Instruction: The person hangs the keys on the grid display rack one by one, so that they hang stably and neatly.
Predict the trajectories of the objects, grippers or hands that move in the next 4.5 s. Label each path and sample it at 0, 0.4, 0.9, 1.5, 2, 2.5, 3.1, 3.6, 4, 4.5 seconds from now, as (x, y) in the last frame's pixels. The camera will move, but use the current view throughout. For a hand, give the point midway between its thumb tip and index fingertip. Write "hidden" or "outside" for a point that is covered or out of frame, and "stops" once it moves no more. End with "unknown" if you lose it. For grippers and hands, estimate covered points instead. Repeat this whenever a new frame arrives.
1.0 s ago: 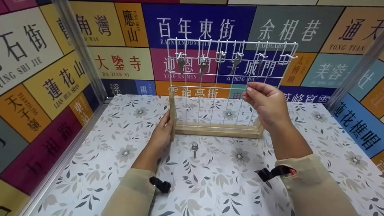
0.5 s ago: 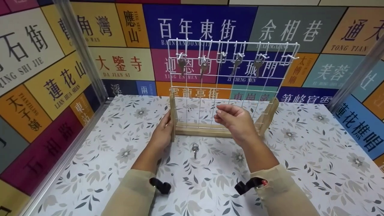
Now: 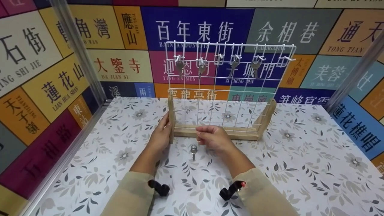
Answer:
silver key on a ring: (194, 151) (194, 151) (194, 152) (195, 155) (193, 148) (203, 128) (237, 112) (280, 86) (290, 71) (284, 69)
right hand: (201, 128) (197, 138) (197, 145) (197, 146) (199, 139) (209, 120) (243, 100) (289, 75) (302, 60) (293, 59)

